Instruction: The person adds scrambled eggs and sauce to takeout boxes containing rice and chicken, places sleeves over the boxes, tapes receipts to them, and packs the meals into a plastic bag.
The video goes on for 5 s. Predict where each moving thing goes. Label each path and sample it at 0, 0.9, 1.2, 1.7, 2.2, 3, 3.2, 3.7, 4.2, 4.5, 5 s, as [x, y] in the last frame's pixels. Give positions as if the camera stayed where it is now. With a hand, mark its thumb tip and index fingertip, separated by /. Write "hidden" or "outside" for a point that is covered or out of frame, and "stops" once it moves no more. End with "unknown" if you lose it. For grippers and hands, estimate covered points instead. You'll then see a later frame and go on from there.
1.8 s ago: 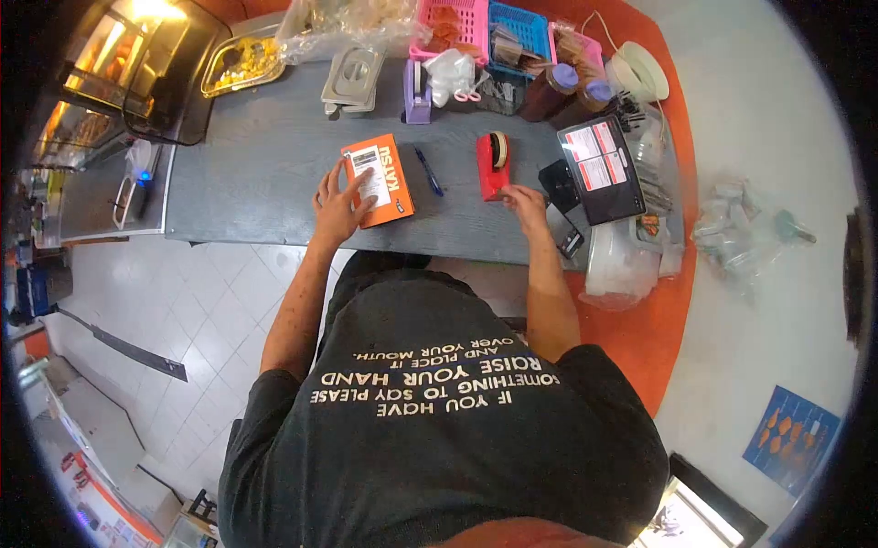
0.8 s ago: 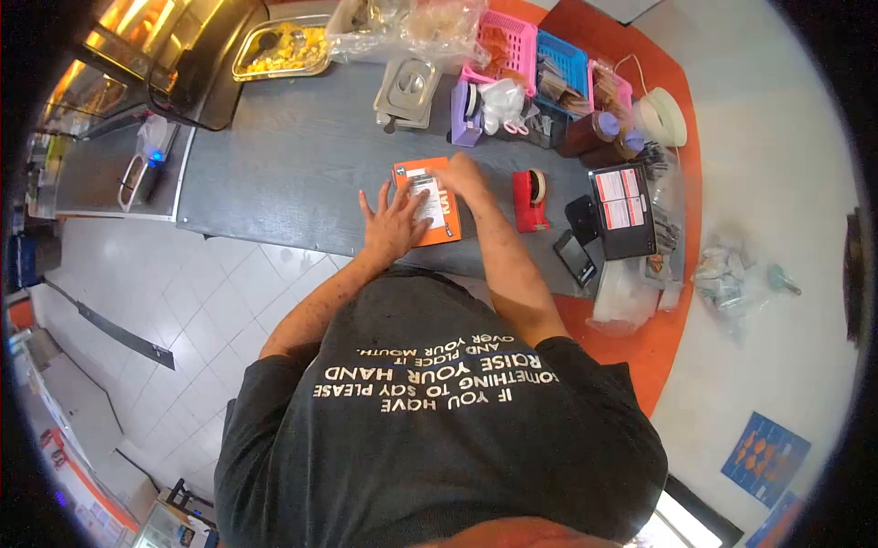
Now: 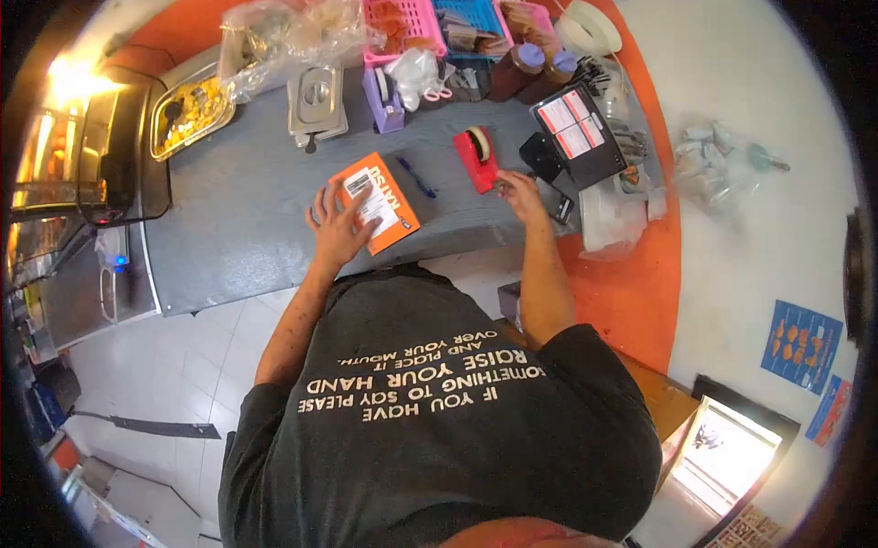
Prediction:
stack of orange and blue KATSU takeout boxes with receipt: [375, 201] [372, 204] [372, 204] [373, 204] [373, 204] [370, 203] [372, 203] [335, 218] [326, 218] stops
right hand: [503, 175]/[499, 177] [489, 201]/[488, 204] [501, 205]/[495, 207] [503, 201]/[500, 197] [495, 201]/[493, 198] [385, 223]/[402, 220] [410, 232]/[434, 221] [355, 226]/[357, 246] [410, 53]/[402, 43] [411, 51]/[413, 48] [447, 1]/[444, 2]

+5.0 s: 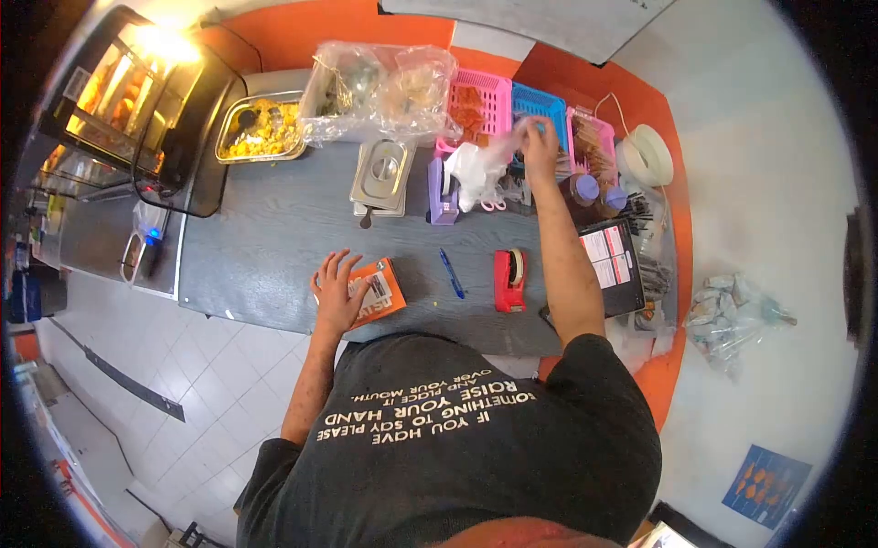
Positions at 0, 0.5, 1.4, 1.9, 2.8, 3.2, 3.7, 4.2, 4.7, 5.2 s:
stack of orange and blue KATSU takeout boxes with receipt: [365, 292] [361, 295] [352, 300] [352, 311] [361, 300] [360, 308] [355, 306] [350, 296] [338, 295] [338, 295]
small clear plastic glove: [508, 142] [501, 163] [478, 154] [404, 274] [384, 244] [345, 276] hidden hidden hidden hidden
right hand: [528, 121]/[525, 120] [484, 161]/[484, 152] [496, 151]/[490, 148] [428, 292]/[434, 275] [390, 248]/[402, 230] [357, 280]/[354, 261] [365, 297]/[377, 259] [358, 283]/[353, 284] [553, 318]/[557, 323] [630, 344]/[629, 342]

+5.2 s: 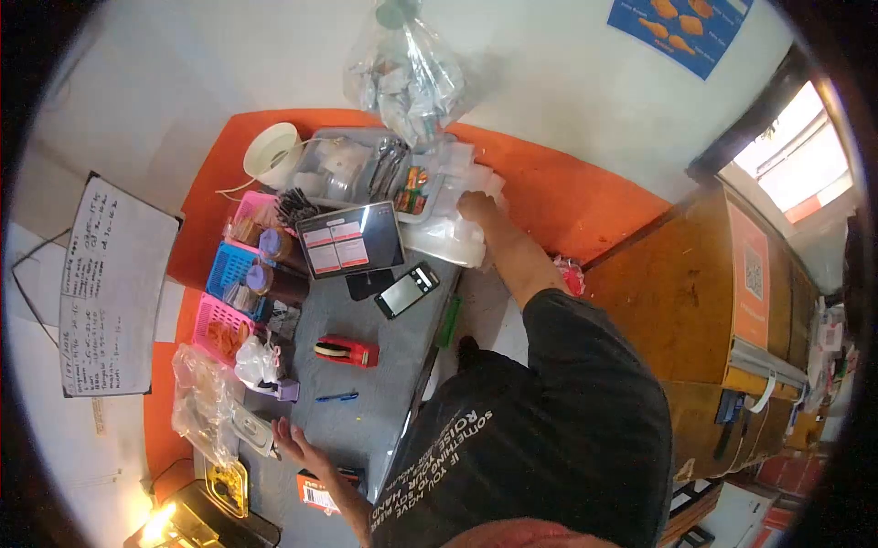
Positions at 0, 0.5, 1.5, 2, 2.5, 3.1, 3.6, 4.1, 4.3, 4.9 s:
clear plastic carrier bag: [461, 226] [461, 214] [436, 359] [417, 435] [435, 459] [488, 404] [451, 462] [461, 482] [444, 517] outside
right hand: [459, 199]/[459, 197] [461, 202]/[468, 200] [415, 338]/[425, 344] [487, 391]/[467, 401] [489, 470]/[484, 445] [580, 343]/[561, 359] [477, 466]/[479, 452] [530, 461]/[540, 456] [529, 486]/[540, 482] outside

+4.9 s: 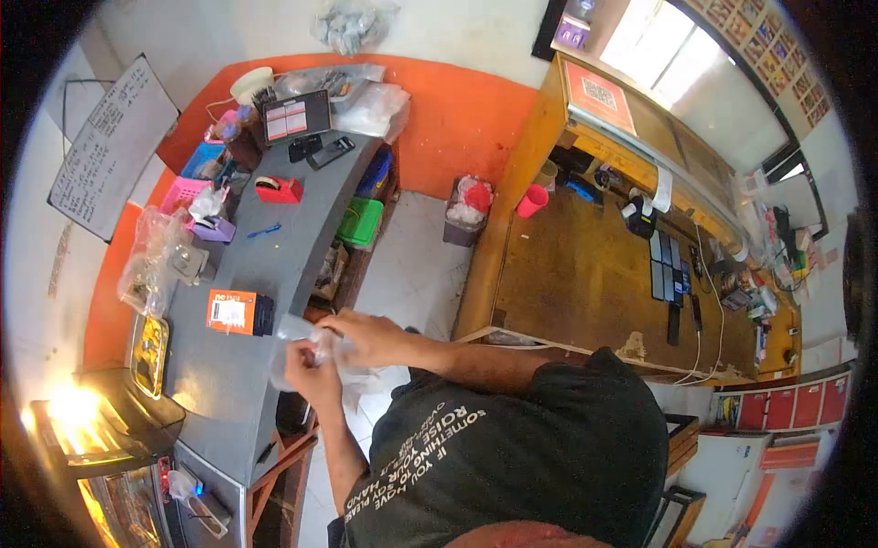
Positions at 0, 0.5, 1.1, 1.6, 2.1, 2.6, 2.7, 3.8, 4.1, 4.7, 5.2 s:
stack of orange and blue KATSU takeout boxes with receipt: [237, 312] [237, 312] [237, 312] [237, 312] [237, 312] [237, 312] [237, 312] [237, 313] [231, 311] [196, 385] [208, 379]
clear plastic carrier bag: [318, 356] [291, 315] [365, 394] [277, 410] [231, 395] [227, 399] [225, 402] [215, 387] [215, 387] [236, 397] [238, 381]
left hand: [316, 348]/[308, 351] [240, 371]/[222, 362] [330, 446]/[336, 442] [250, 450]/[250, 449] [220, 432]/[222, 432] [211, 430]/[216, 424] [209, 433]/[211, 431] [230, 322]/[240, 324] [220, 316]/[230, 319] [235, 421]/[239, 431] [245, 399]/[246, 403]
right hand: [345, 356]/[328, 316] [366, 301]/[361, 288] [376, 355]/[365, 364] [280, 349]/[279, 363] [217, 350]/[212, 342] [241, 392]/[218, 398] [240, 387]/[215, 394] [229, 301]/[237, 295] [225, 298]/[235, 308] [190, 353]/[198, 378] [202, 363]/[210, 371]

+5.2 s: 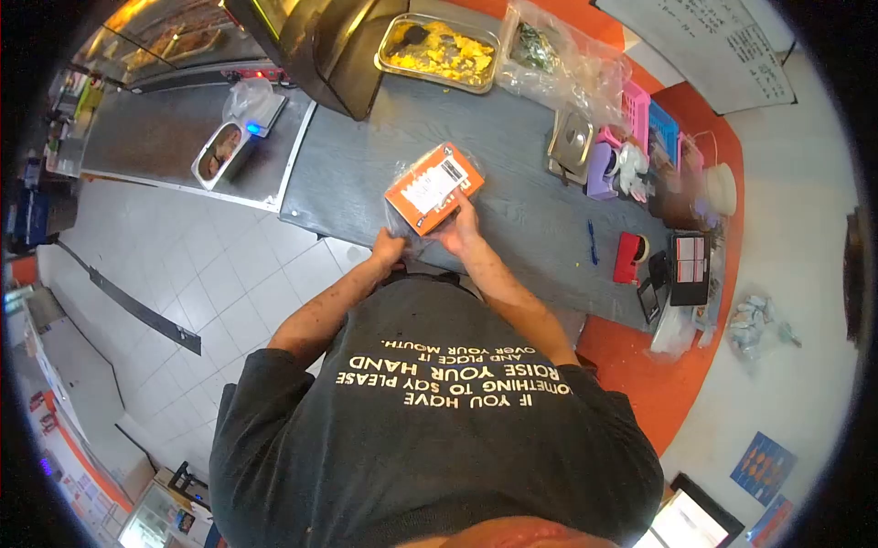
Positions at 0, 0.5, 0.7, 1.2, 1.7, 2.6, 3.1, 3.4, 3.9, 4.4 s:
stack of orange and blue KATSU takeout boxes with receipt: [434, 189] [429, 184] [429, 184] [429, 184] [429, 184] [446, 204] [511, 216] [608, 238] [627, 236] [505, 205]
clear plastic carrier bag: [423, 199] [426, 196] [429, 189] [442, 181] [433, 171] [440, 193] [476, 213] [560, 202] [582, 213] [475, 190]
left hand: [410, 240]/[402, 233] [389, 209]/[392, 220] [389, 194]/[391, 204] [371, 155]/[372, 144] [363, 180]/[344, 117] [441, 212]/[455, 193] [502, 185]/[515, 188] [602, 168]/[611, 177] [679, 160]/[665, 162] [503, 170]/[487, 165]
right hand: [457, 186]/[441, 185] [491, 157]/[510, 156] [475, 164]/[479, 164] [517, 148]/[521, 144] [531, 179]/[541, 155] [428, 179]/[445, 165] [466, 212]/[492, 184] [611, 271]/[642, 262] [622, 259]/[617, 230] [644, 181]/[642, 178]

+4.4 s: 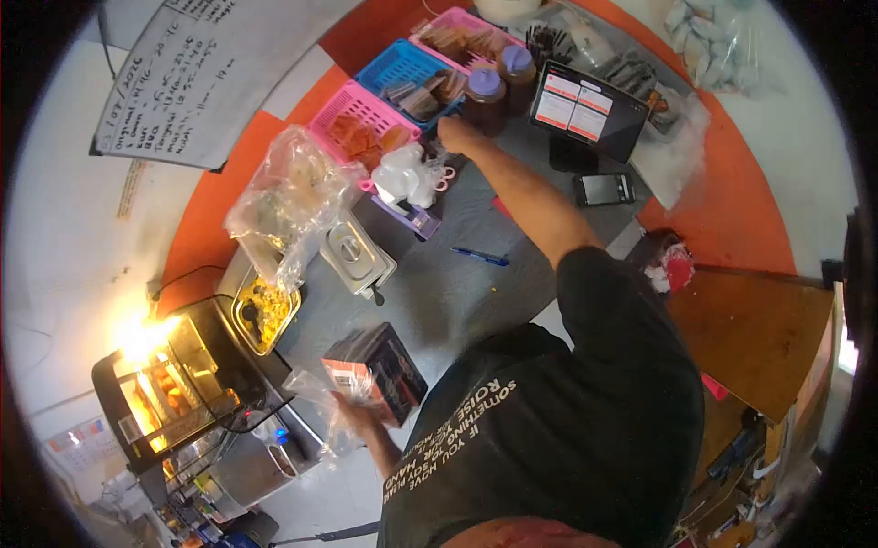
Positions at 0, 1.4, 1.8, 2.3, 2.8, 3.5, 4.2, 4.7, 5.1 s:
stack of orange and blue KATSU takeout boxes with receipt: [373, 373] [401, 361] [401, 363] [399, 368] [397, 369] [397, 371] [396, 361] [394, 372] [413, 424]
clear plastic carrier bag: [353, 388] [386, 366] [388, 375] [398, 383] [389, 377] [382, 377] [383, 366] [400, 377] [408, 430]
left hand: [328, 392]/[332, 379] [381, 365]/[377, 359] [395, 380]/[395, 375] [390, 389]/[387, 381] [391, 386]/[386, 379] [385, 378]/[393, 384] [393, 373]/[401, 369] [403, 387]/[395, 376] [416, 434]/[397, 431]
right hand: [443, 136]/[442, 133] [528, 145]/[535, 137] [415, 291]/[409, 284] [398, 367]/[397, 362] [398, 365]/[397, 360] [386, 367]/[390, 365] [400, 379]/[409, 371] [388, 370]/[389, 356] [396, 384]/[399, 377]

